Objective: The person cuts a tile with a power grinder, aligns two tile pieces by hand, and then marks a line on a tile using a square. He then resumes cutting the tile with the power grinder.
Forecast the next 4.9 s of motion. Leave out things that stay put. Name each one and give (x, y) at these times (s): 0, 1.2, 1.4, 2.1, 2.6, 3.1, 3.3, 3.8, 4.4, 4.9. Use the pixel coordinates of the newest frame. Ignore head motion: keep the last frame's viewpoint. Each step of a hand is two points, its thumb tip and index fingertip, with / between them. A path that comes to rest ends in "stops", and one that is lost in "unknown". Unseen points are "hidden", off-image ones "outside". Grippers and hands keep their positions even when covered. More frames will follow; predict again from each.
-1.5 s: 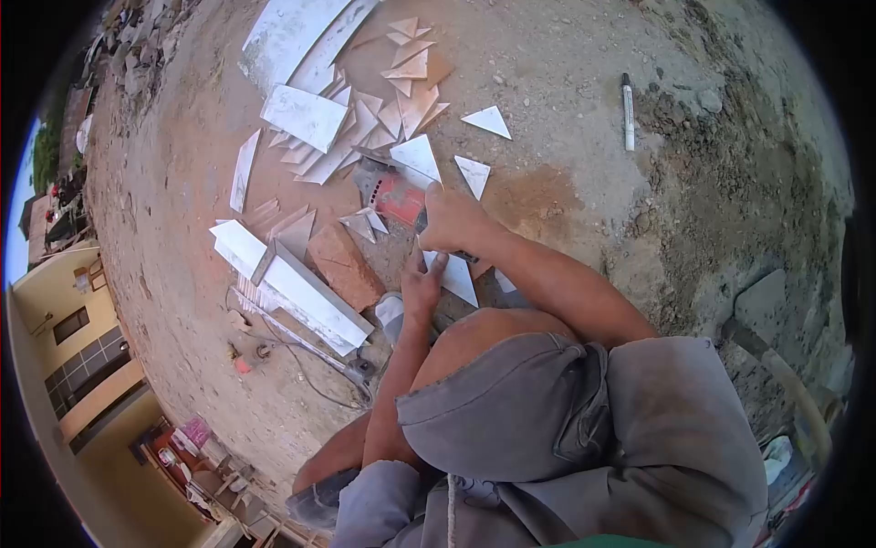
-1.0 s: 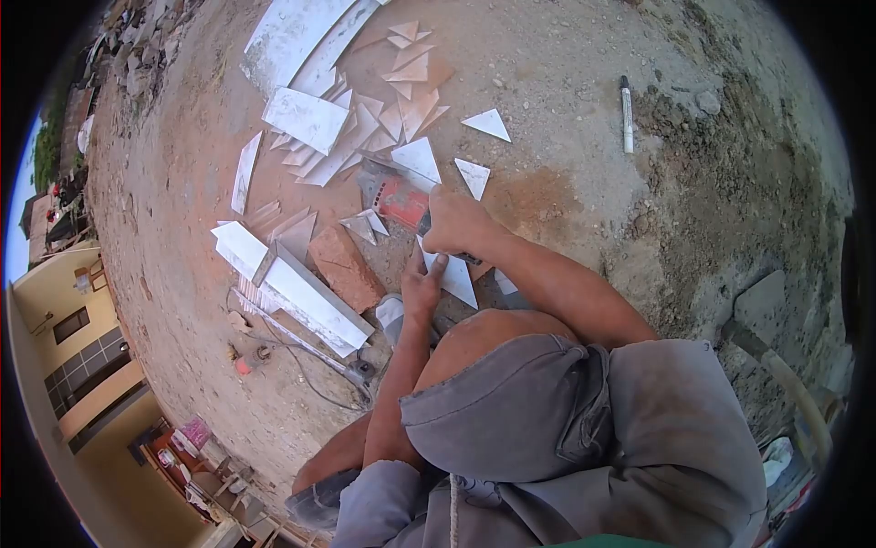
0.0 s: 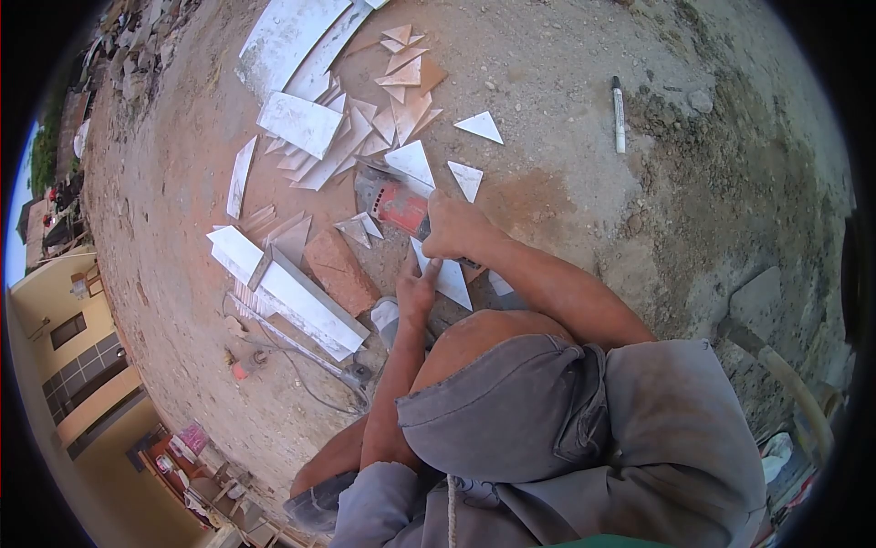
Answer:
red angle grinder: (401, 208) (410, 212) (412, 213) (415, 215) (423, 221) (428, 224) (432, 226) (437, 230) (444, 233) (453, 234)
right hand: (438, 246)/(444, 212) (442, 255)/(451, 215) (452, 252)/(454, 215) (441, 265)/(457, 218) (454, 262)/(463, 224) (463, 263)/(470, 228) (469, 266)/(473, 231) (475, 266)/(479, 232) (483, 267)/(485, 233) (492, 271)/(494, 239)

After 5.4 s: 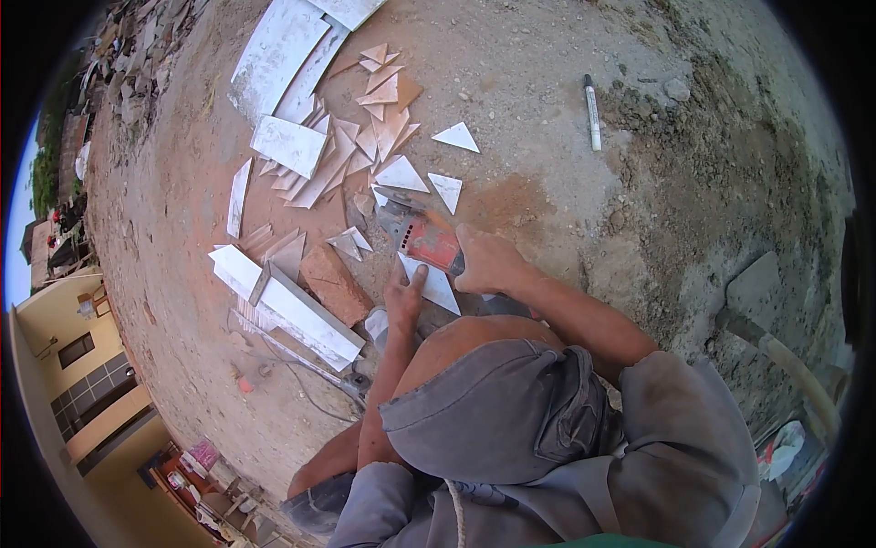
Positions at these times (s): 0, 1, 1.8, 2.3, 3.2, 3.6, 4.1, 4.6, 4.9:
red angle grinder: (430, 242) (416, 237) (397, 228) (423, 238) (446, 199) (504, 113) (513, 77) stops
short white parallelogram tile: (413, 262) (412, 261) (413, 257) (416, 257) (393, 264) (390, 240) (405, 236) (303, 313) (236, 405)
left hand: (422, 266)/(410, 253) (423, 267)/(407, 255) (424, 269)/(405, 251) (423, 269)/(401, 250) (456, 231)/(426, 213) (439, 265)/(396, 256) (446, 262)/(391, 255) (295, 338)/(320, 290) (231, 428)/(238, 374)
right hand: (469, 275)/(469, 243) (455, 271)/(457, 242) (433, 267)/(439, 225) (456, 282)/(462, 240) (460, 248)/(468, 203) (502, 158)/(528, 129) (502, 121)/(544, 94) (514, 123)/(548, 80) (515, 119)/(547, 80)

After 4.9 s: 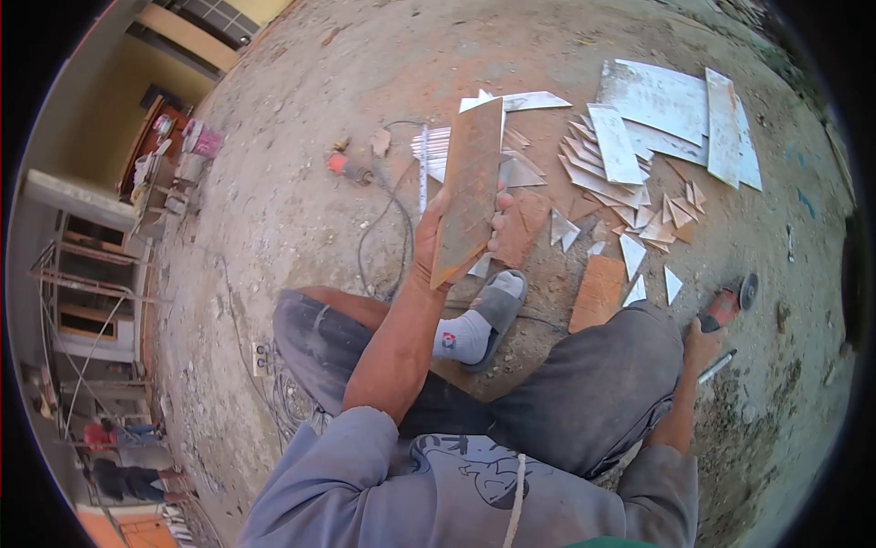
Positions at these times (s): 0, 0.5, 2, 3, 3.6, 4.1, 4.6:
short white parallelogram tile: (468, 189) (281, 145) (258, 199) (271, 211) (280, 217) (283, 215) (227, 214)
left hand: (434, 187)/(496, 183) (291, 207)/(264, 145) (274, 230)/(259, 208) (287, 235)/(268, 226) (293, 242)/(274, 231) (295, 242)/(275, 228) (226, 208)/(244, 208)
right hand: (699, 320)/(728, 329) (638, 224)/(667, 217) (491, 213)/(492, 187) unknown

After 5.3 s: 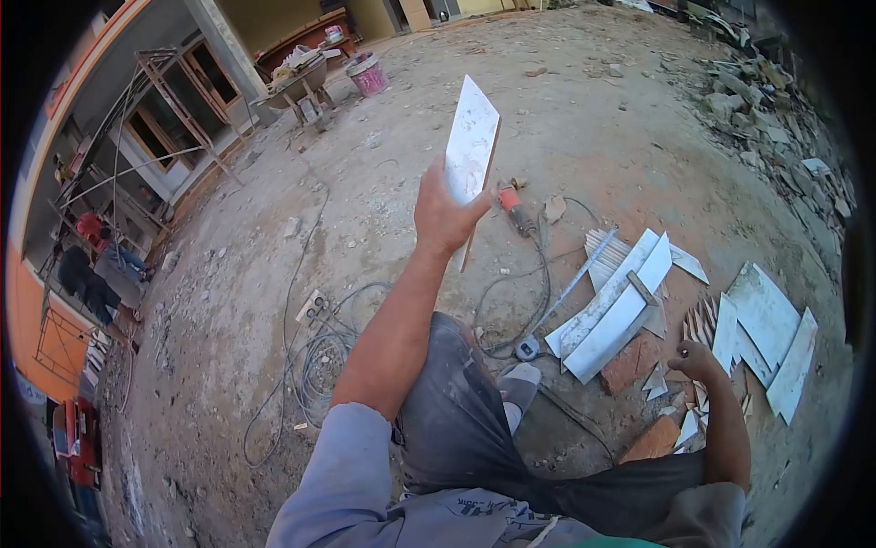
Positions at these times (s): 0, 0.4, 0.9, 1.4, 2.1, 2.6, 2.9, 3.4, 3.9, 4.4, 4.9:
short white parallelogram tile: (471, 158) (460, 150) (471, 183) (487, 189) (496, 195) (497, 196) (499, 198) (502, 209) (493, 206) (499, 212) (508, 206)
left hand: (494, 193)/(448, 157) (490, 186)/(427, 149) (491, 180)/(454, 178) (509, 195)/(468, 183) (517, 208)/(476, 183) (519, 209)/(476, 184) (519, 212)/(478, 186) (524, 220)/(493, 195) (514, 212)/(485, 199) (521, 208)/(501, 201) (524, 204)/(507, 198)
right hand: (672, 367)/(681, 351) (671, 366)/(680, 350) (676, 368)/(685, 353) (676, 367)/(686, 353) (675, 368)/(684, 354) (676, 369)/(686, 355) (676, 369)/(686, 354) (675, 371)/(686, 356) (651, 381)/(651, 376) (602, 384)/(603, 379) (634, 329)/(645, 336)

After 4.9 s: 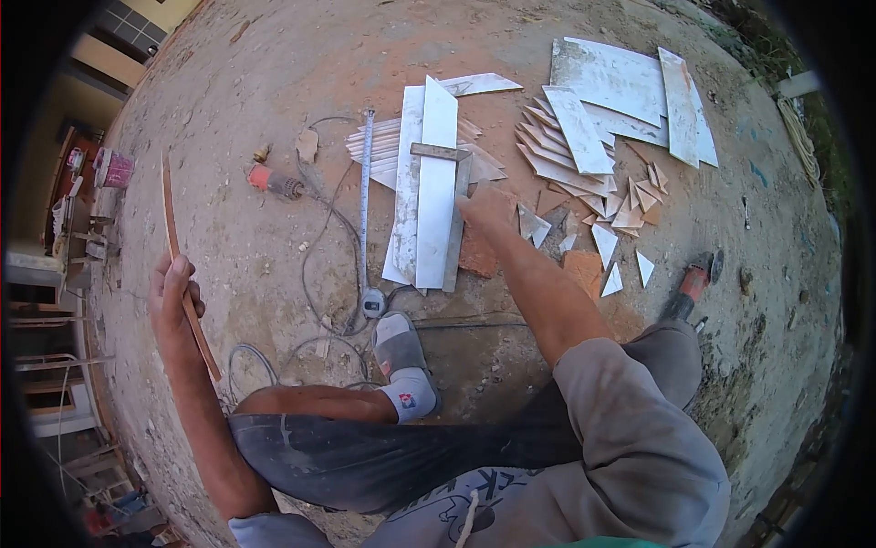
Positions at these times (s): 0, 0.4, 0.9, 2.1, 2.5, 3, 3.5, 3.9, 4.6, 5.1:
short white parallelogram tile: (179, 267) (221, 222) (288, 168) (235, 210) (268, 170) (283, 157) (268, 182) (249, 185) (155, 160) (195, 146)
long white tile with angled end: (437, 182) (437, 182) (437, 182) (436, 179) (437, 174) (439, 170) (439, 173) (428, 170) (281, 190) (298, 238)
metal try square: (464, 160) (466, 162) (500, 156) (545, 173) stops
left hand: (178, 259)/(181, 250) (235, 219)/(214, 211) (308, 187)/(263, 160) (250, 218)/(221, 207) (280, 185)/(249, 176) (293, 169)/(266, 163) (277, 194)/(251, 192) (264, 205)/(236, 192) (194, 180)/(156, 192) (238, 163)/(186, 173)
right hand: (459, 200)/(479, 194) (457, 189)/(475, 180) (490, 183)/(500, 178) (443, 186)/(468, 173) (434, 184)/(440, 184) (433, 179)/(439, 180) (433, 176)/(438, 178) (431, 167)/(432, 169) (303, 225)/(311, 235) (301, 239)/(304, 253)

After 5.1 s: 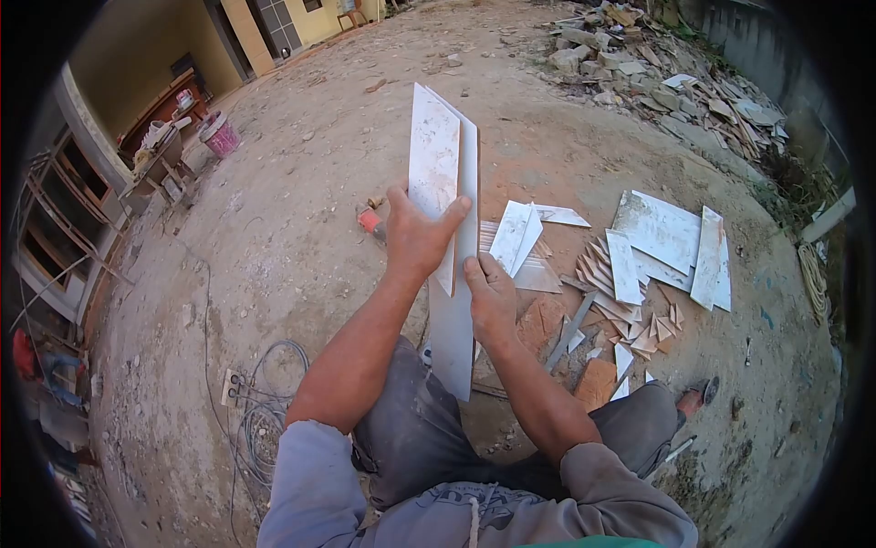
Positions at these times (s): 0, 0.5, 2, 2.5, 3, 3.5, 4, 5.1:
short white parallelogram tile: (434, 175) (448, 181) (460, 185) (414, 236) (385, 254) (364, 259) (357, 261) (353, 264)
long white tile with angled end: (458, 260) (453, 304) (459, 307) (442, 329) (422, 343) (414, 345) stops
left hand: (465, 202)/(408, 185) (481, 213)/(419, 187) (463, 188)/(439, 184) (343, 156)/(378, 145) (314, 175)/(342, 168) (287, 188)/(313, 185) (272, 193)/(306, 189) (260, 196)/(288, 192)
right hand: (468, 260)/(459, 271) (473, 263)/(460, 273) (477, 272)/(463, 265) (466, 302)/(439, 300) (437, 312)/(414, 314) (423, 312)/(418, 295) (420, 317)/(422, 282) (420, 323)/(422, 306)

